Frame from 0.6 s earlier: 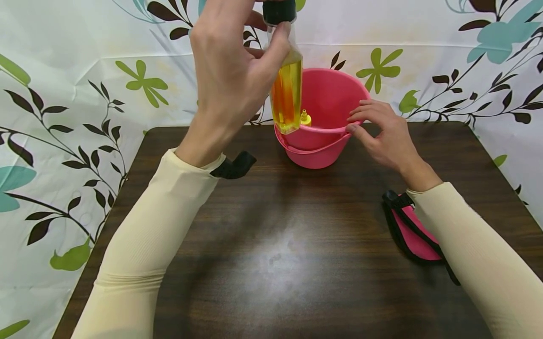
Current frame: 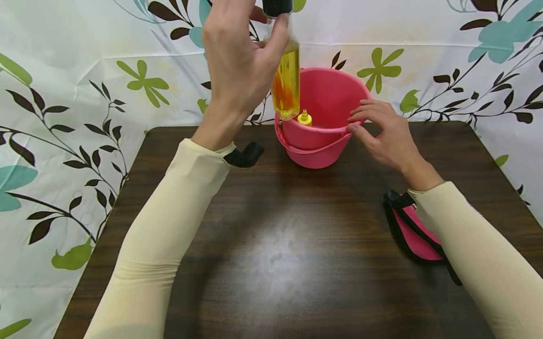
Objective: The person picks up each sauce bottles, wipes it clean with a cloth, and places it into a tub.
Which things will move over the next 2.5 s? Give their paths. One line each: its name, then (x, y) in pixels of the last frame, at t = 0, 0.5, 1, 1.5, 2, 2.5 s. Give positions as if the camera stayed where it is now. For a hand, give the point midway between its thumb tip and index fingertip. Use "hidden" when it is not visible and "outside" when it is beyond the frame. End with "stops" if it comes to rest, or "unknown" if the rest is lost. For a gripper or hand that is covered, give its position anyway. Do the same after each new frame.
clear bottle of yellow oil with a dark cap: (284, 66) (291, 63) (300, 79) (302, 92) (302, 102) (302, 102)
left hand: outside outside (293, 30) (300, 56) (299, 87) (305, 80)

